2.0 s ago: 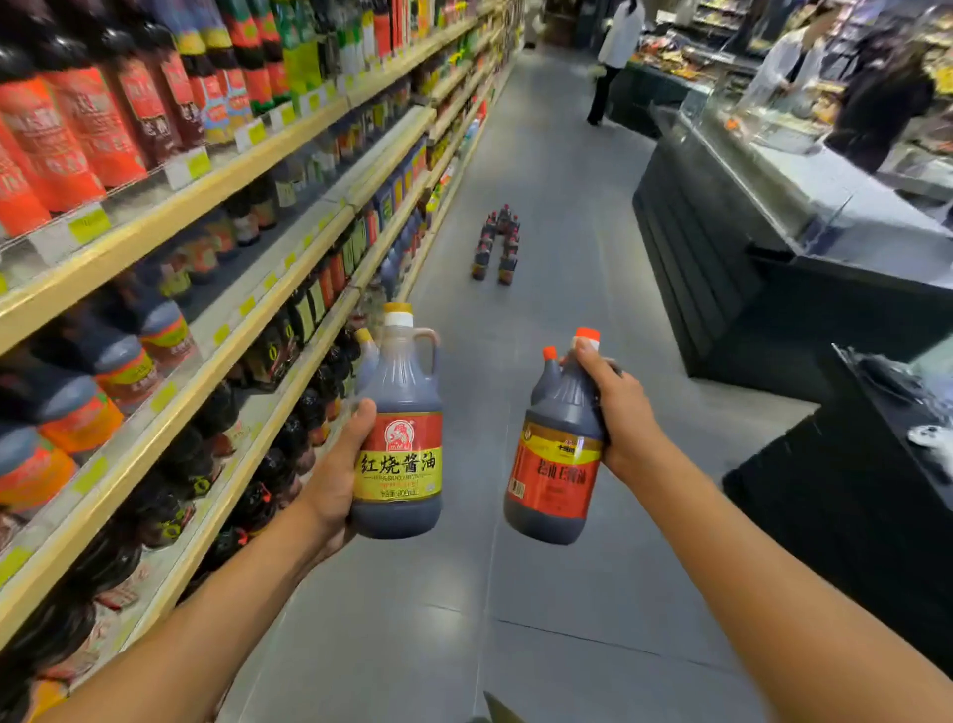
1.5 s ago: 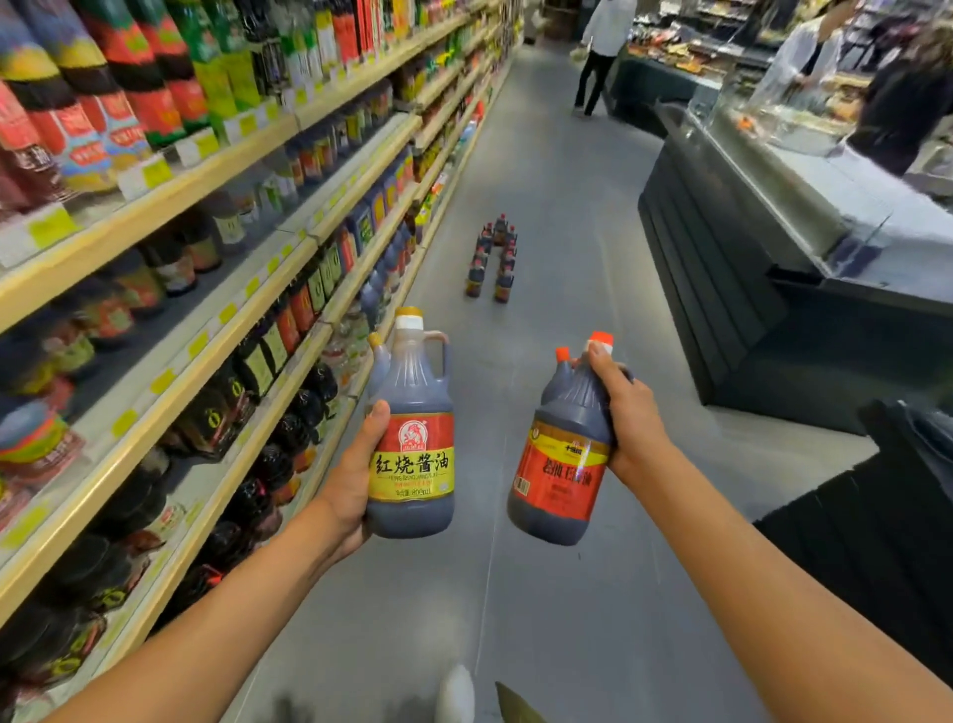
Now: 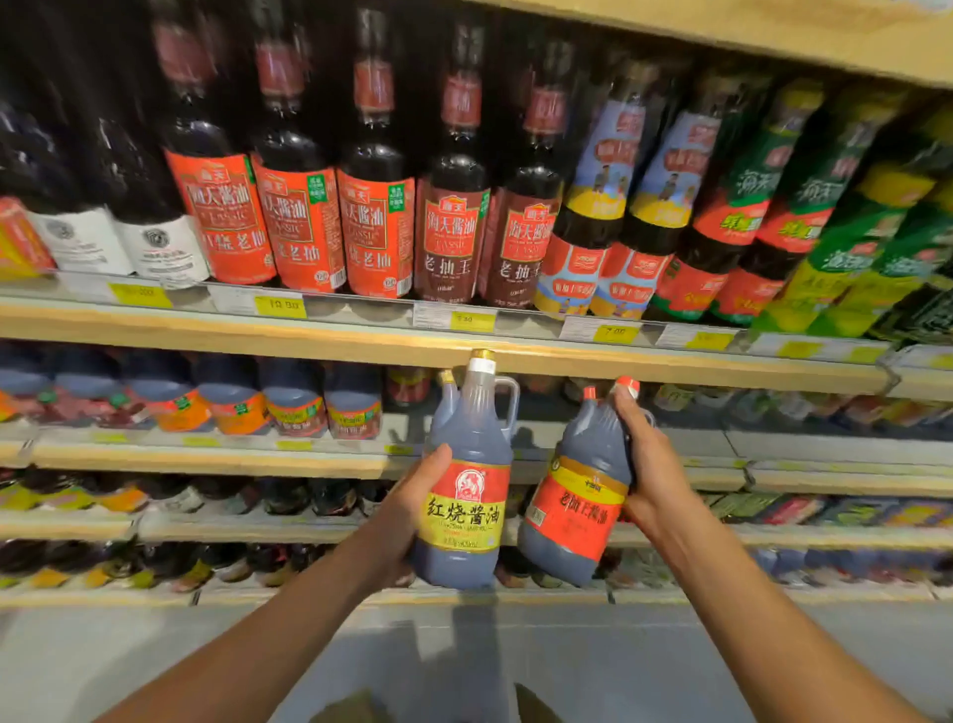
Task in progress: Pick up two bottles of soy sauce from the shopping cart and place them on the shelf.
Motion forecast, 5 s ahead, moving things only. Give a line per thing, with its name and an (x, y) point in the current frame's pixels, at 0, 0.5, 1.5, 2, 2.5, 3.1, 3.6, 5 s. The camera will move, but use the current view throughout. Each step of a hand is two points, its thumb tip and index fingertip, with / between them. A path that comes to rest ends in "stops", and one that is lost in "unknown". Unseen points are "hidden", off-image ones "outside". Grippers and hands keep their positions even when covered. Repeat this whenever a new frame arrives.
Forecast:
yellow-capped soy sauce jug: (465, 484) (412, 560) (335, 527) (339, 502) (342, 500) (335, 494) (314, 494) (460, 491)
red-capped soy sauce jug with red and yellow label: (582, 489) (525, 510) (465, 422) (465, 414) (463, 410) (458, 408) (417, 406) (409, 405)
left hand: (457, 449)/(484, 467) (382, 517)/(418, 513) (327, 499)/(355, 491) (322, 483)/(354, 476) (332, 487)/(357, 475) (313, 471)/(350, 470) (288, 477)/(330, 473) (427, 465)/(466, 480)
right hand: (609, 392)/(600, 408) (535, 412)/(524, 420) (435, 425)/(436, 405) (466, 379)/(482, 405) (463, 395)/(479, 401) (463, 403)/(487, 411) (419, 399)/(452, 404) (465, 479)/(456, 489)

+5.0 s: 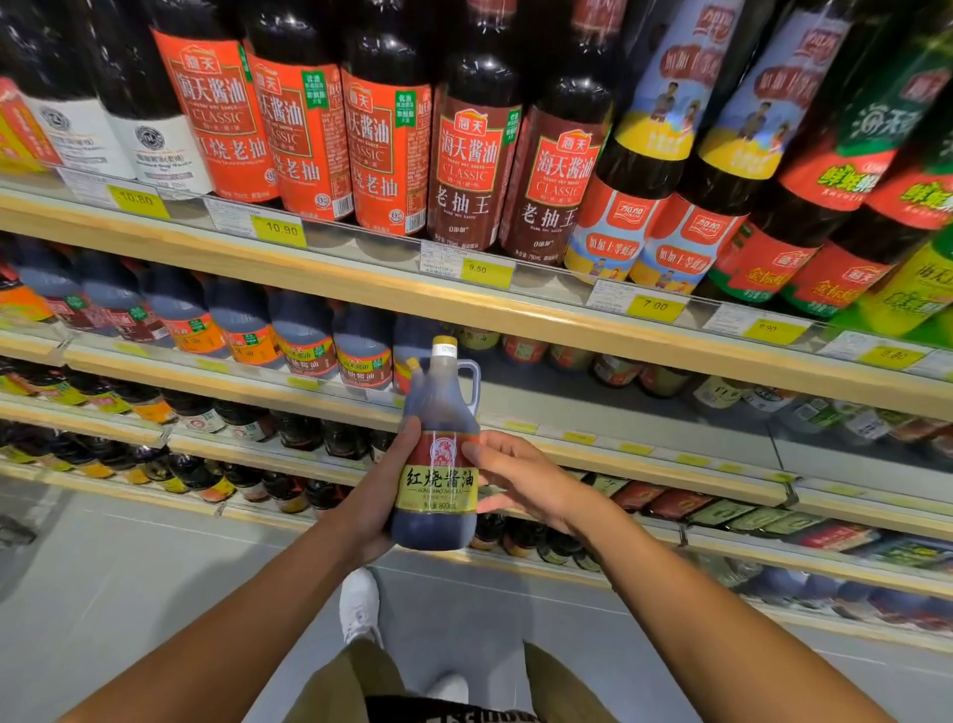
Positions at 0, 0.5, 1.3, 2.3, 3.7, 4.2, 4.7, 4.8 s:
yellow-capped soy sauce jug: (438, 458) (464, 423) (493, 368) (473, 366) (409, 395) hidden hidden hidden
left hand: (417, 423)/(460, 446) (454, 387)/(471, 407) (415, 400)/(399, 373) (404, 410)/(397, 371) (47, 540)/outside outside outside outside
right hand: (455, 445)/(448, 454) (462, 424)/(459, 424) (489, 366)/(511, 376) (469, 397)/(482, 386) (189, 485)/(163, 372) outside outside outside

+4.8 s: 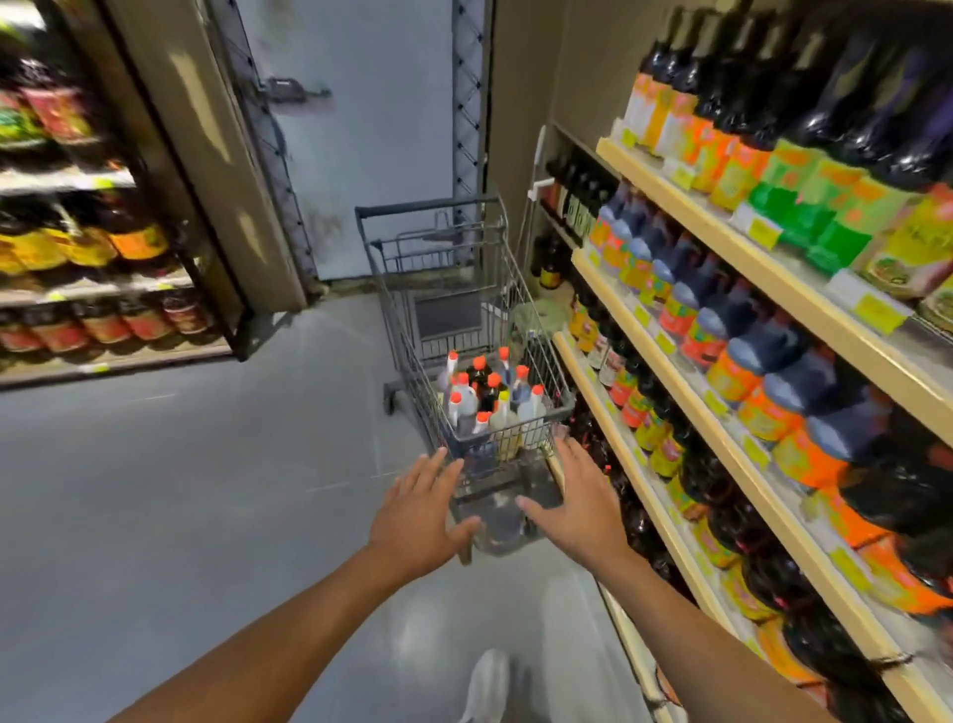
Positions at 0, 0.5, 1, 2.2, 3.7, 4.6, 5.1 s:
red-capped soy sauce jug with red and gold label: (521, 386) (521, 386) (521, 386) (521, 352) (532, 234) (449, 254) (438, 265)
left hand: (479, 516)/(460, 453) (496, 387)/(481, 356) (487, 322)/(484, 317) (467, 303)/(473, 299) (520, 193)/(540, 236) (454, 226)/(458, 265) (444, 238)/(445, 273)
right hand: (518, 493)/(557, 433) (512, 376)/(541, 356) (514, 356)/(532, 354) (520, 336)/(527, 342) (567, 182)/(555, 203) (506, 348)/(509, 352) (500, 349)/(508, 352)

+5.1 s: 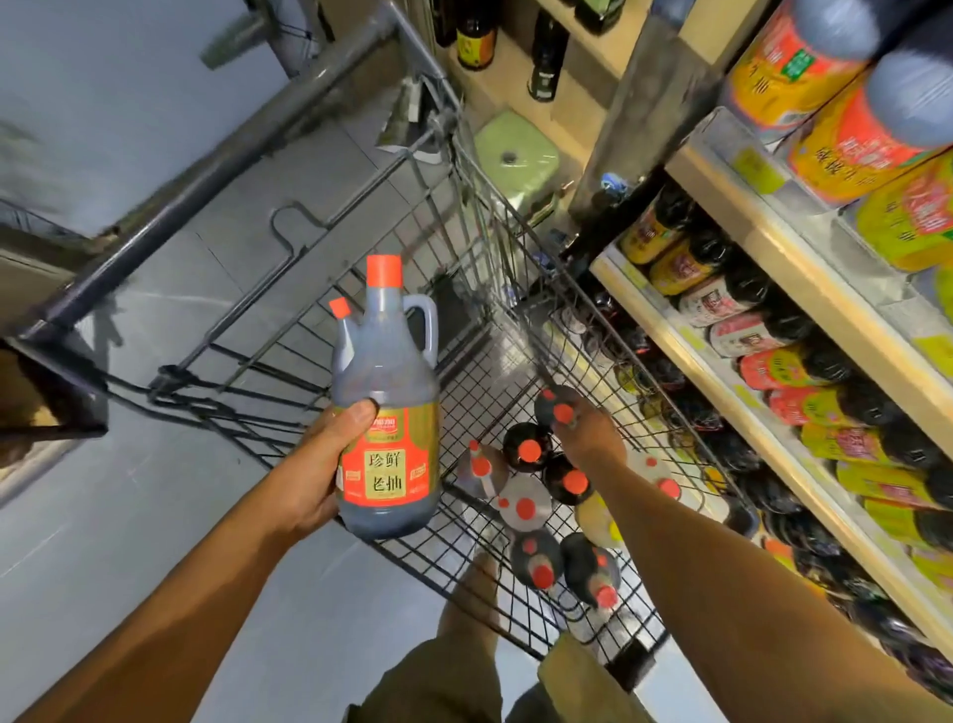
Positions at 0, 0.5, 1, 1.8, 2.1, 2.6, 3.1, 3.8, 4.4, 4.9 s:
red-capped soy sauce jug with red and gold label: (386, 417) (389, 412) (482, 378) outside outside hidden hidden hidden hidden hidden
red-capped soy sauce jug with red and gold label: (558, 410) (577, 411) (689, 400) outside hidden hidden hidden hidden hidden hidden
left hand: (378, 403)/(401, 393) (384, 406)/(412, 393) (489, 388)/(513, 353) unknown
right hand: (558, 417)/(565, 399) (573, 394)/(580, 401) (803, 287)/(733, 334) unknown

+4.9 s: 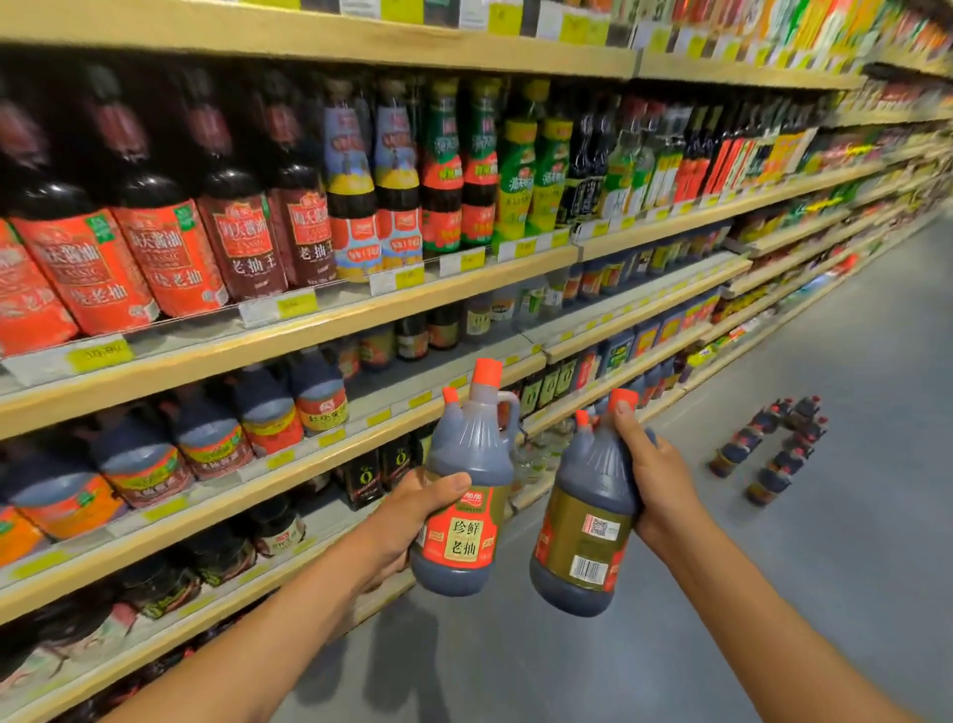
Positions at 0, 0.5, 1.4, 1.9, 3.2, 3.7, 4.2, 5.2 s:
red-capped soy sauce jug with red and gold label: (465, 492) (413, 405) (423, 425) (408, 438) (391, 433) (389, 438) (387, 435) (358, 447)
red-capped soy sauce jug with red and gold label: (588, 514) (510, 393) (476, 396) (431, 386) (403, 355) (400, 358) (401, 358) (367, 371)
left hand: (483, 493)/(479, 465) (426, 386)/(417, 390) (438, 403)/(408, 419) (417, 418)/(403, 427) (405, 414)/(387, 427) (402, 419)/(383, 432) (402, 415)/(380, 428) (373, 426)/(351, 441)
right hand: (612, 405)/(595, 423) (509, 309)/(501, 336) (448, 336)/(446, 358) (417, 335)/(422, 342) (399, 358)/(406, 361) (403, 370)/(417, 371) (404, 373)/(413, 360) (374, 384)/(368, 364)

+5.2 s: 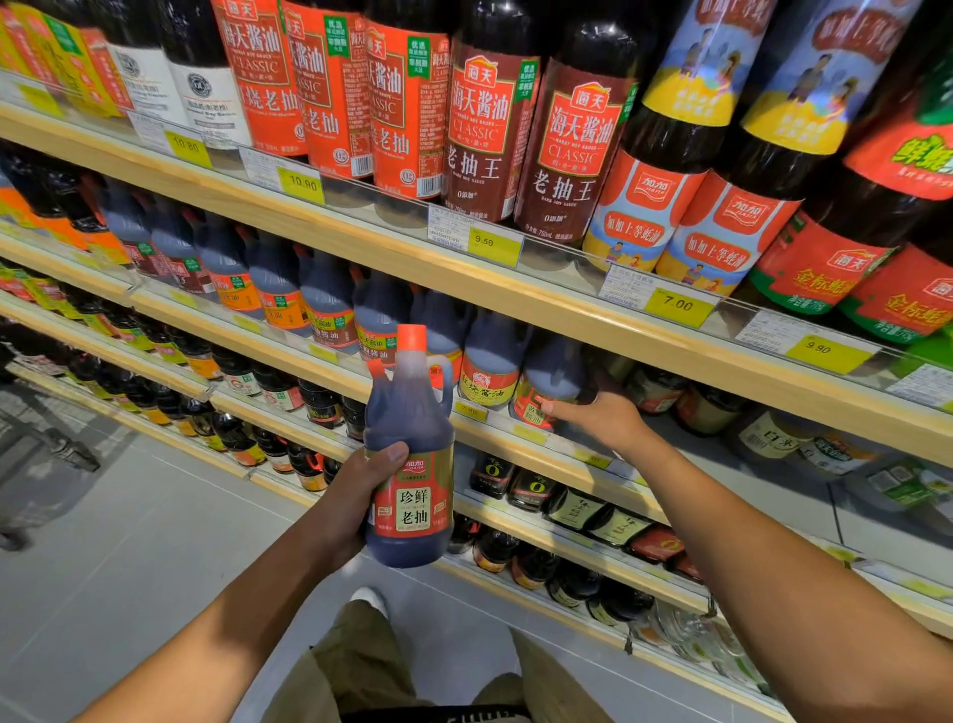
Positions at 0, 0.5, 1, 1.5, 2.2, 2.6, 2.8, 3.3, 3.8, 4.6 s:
red-capped soy sauce jug with red and gold label: (408, 462) (512, 472) (570, 484) (611, 459) (623, 410) stops
red-capped soy sauce jug with red and gold label: (548, 383) (565, 379) (565, 379) (565, 379) (574, 378) (572, 383) (574, 383) (568, 386) stops
left hand: (417, 461)/(434, 444) (528, 471)/(536, 470) (578, 467)/(590, 484) (557, 441)/(563, 445) (560, 397)/(549, 348) (560, 391)/(553, 347) (561, 396)/(552, 348) (558, 391)/(540, 352) (552, 391)/(543, 345) (504, 458)/(494, 383)
right hand: (539, 403)/(565, 376) (542, 458)/(535, 460) (565, 493)/(556, 484) (605, 470)/(602, 461) (618, 403)/(624, 415) (612, 426)/(631, 441) (610, 427)/(633, 442) (609, 423)/(629, 433) (601, 425)/(624, 434) (604, 458)/(643, 425)

